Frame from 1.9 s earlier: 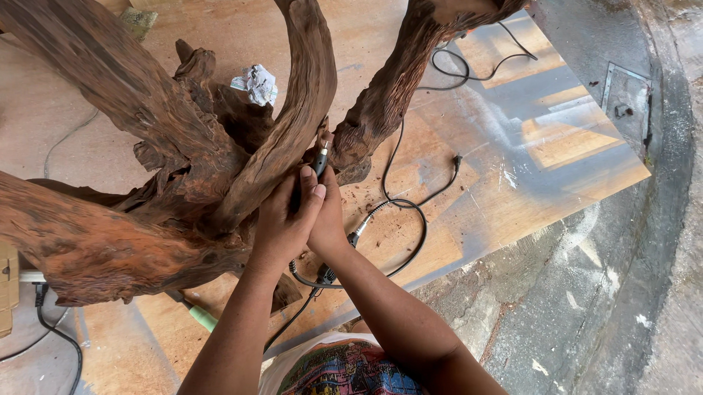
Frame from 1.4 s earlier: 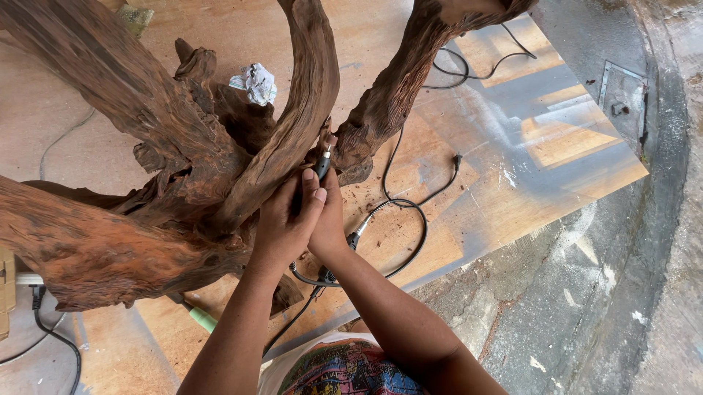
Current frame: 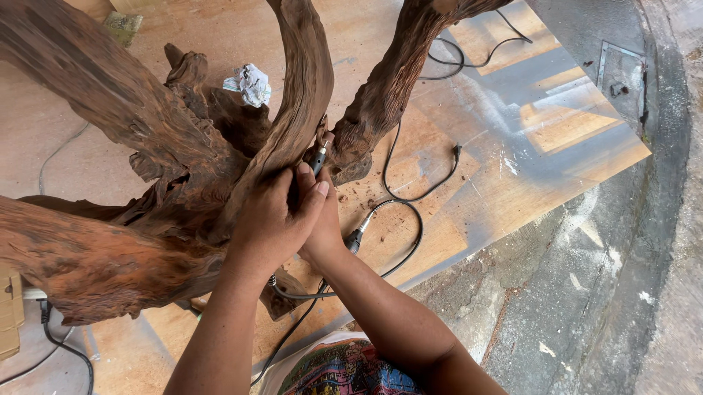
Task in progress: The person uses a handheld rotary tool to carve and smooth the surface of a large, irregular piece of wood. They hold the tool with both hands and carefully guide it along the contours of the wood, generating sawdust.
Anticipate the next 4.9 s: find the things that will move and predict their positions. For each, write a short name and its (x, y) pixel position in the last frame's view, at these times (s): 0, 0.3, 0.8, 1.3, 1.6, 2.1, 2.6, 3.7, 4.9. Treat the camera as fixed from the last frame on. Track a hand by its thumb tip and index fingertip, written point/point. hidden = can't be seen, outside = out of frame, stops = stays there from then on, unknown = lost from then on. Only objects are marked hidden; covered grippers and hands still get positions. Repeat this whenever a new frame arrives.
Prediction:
left hand: (320, 180)/(303, 175) (322, 185)/(300, 178) (322, 185)/(301, 178) (316, 183)/(301, 184) (317, 184)/(302, 177) (316, 183)/(302, 188) (321, 188)/(301, 180) (340, 199)/(328, 185) (326, 195)/(319, 200)
right hand: (304, 164)/(302, 179) (309, 163)/(302, 178) (304, 159)/(298, 174) (302, 160)/(299, 173) (300, 158)/(297, 172) (305, 168)/(299, 179) (306, 163)/(302, 174) (317, 169)/(313, 175) (311, 179)/(315, 186)

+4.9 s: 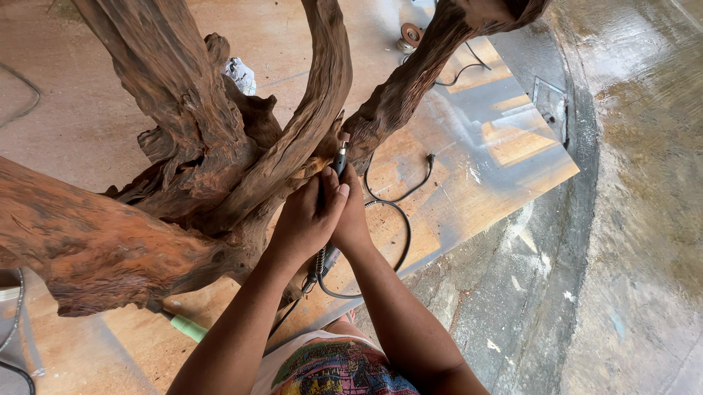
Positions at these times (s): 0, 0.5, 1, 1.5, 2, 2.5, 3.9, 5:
black flex-shaft rotary tool: (339, 162) (339, 163) (338, 162) (335, 161) (334, 159) (336, 158) (336, 165) (358, 162)
left hand: (345, 184)/(332, 190) (347, 185)/(334, 192) (345, 186)/(333, 192) (343, 187)/(324, 185) (344, 185)/(324, 181) (343, 187)/(321, 167) (337, 187)/(327, 172) (368, 167)/(380, 165)
right hand: (325, 170)/(326, 178) (327, 173)/(329, 181) (326, 173)/(326, 180) (323, 167)/(322, 177) (320, 156)/(316, 167) (318, 158)/(313, 163) (322, 172)/(320, 178) (370, 177)/(367, 160)

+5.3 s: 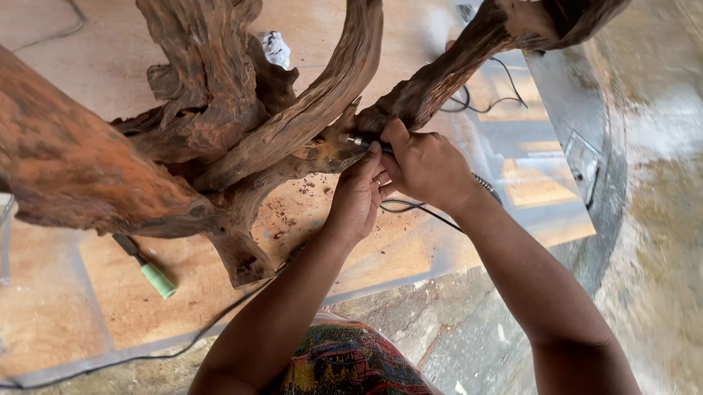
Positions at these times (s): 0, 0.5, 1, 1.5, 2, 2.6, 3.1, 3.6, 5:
black flex-shaft rotary tool: (371, 145) (371, 139) (372, 136) (372, 131) (371, 138) (372, 131) (370, 136) (370, 134) (331, 143)
left hand: (380, 142)/(394, 145) (371, 142)/(387, 148) (373, 140)/(387, 147) (372, 139)/(385, 145) (371, 142)/(383, 146) (373, 138)/(383, 146) (369, 139)/(383, 146) (371, 137)/(384, 149) (229, 237)/(252, 241)
right hand: (385, 158)/(391, 138) (383, 154)/(387, 134) (382, 151)/(385, 134) (383, 149)/(384, 131) (384, 152)/(381, 135) (385, 148)/(386, 137) (381, 151)/(382, 137) (381, 149)/(383, 137) (322, 139)/(311, 149)

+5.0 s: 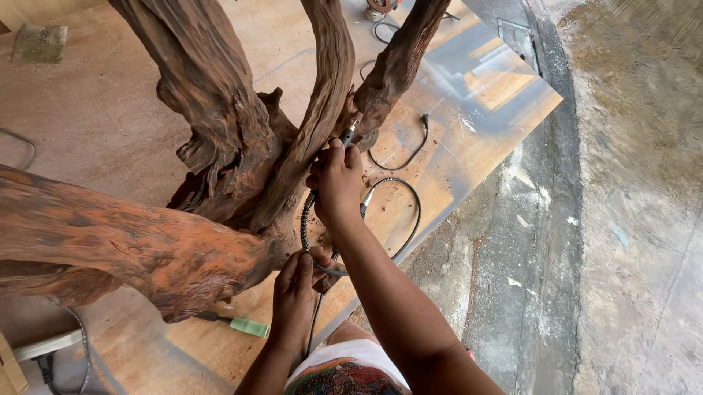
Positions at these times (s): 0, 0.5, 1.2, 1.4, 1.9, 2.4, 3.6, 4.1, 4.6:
left hand: (306, 258)/(323, 252) (315, 251)/(328, 255) (311, 248)/(324, 255) (312, 247)/(325, 254) (312, 248)/(326, 254) (310, 247)/(323, 253) (316, 244)/(330, 256) (320, 244)/(332, 249) (344, 252)/(343, 254)
right hand: (338, 139)/(334, 152) (333, 139)/(330, 153) (332, 142)/(326, 147) (333, 142)/(327, 148) (332, 142)/(326, 145) (332, 145)/(327, 149) (334, 138)/(328, 144) (340, 138)/(333, 134) (343, 146)/(339, 140)

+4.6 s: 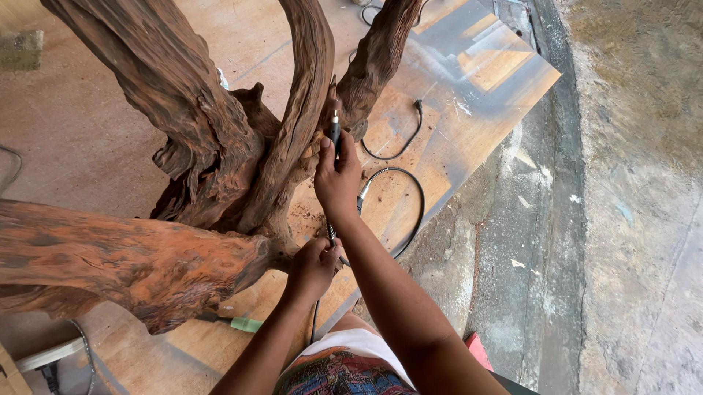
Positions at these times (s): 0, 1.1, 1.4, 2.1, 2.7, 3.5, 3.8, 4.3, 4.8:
black flex-shaft rotary tool: (335, 133) (345, 130) (333, 129) (334, 128) (335, 136) (358, 127) (358, 142) (358, 118) (355, 114)
left hand: (340, 246)/(340, 247) (342, 243)/(345, 241) (333, 244)/(337, 250) (338, 243)/(340, 246) (333, 243)/(331, 245) (407, 233)/(405, 233) (442, 210)/(443, 208) (439, 155)/(445, 146) (407, 146)/(404, 137)
right hand: (332, 138)/(328, 132) (342, 136)/(339, 130) (330, 136)/(327, 130) (332, 134)/(329, 127) (332, 142)/(330, 137) (353, 139)/(355, 128) (360, 156)/(362, 143) (384, 131)/(379, 114) (383, 130)/(380, 112)

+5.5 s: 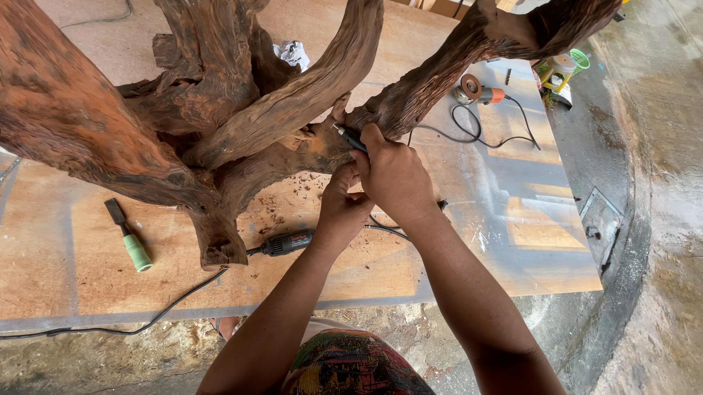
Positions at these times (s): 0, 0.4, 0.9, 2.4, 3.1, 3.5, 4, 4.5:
left hand: (379, 186)/(374, 170) (376, 183)/(371, 168) (381, 179)/(370, 166) (376, 177)/(362, 162) stops
right hand: (359, 159)/(367, 146) (358, 158)/(365, 148) (362, 152)/(368, 143) (357, 157)/(359, 149) (361, 156)/(365, 149) (366, 149)/(371, 146) stops

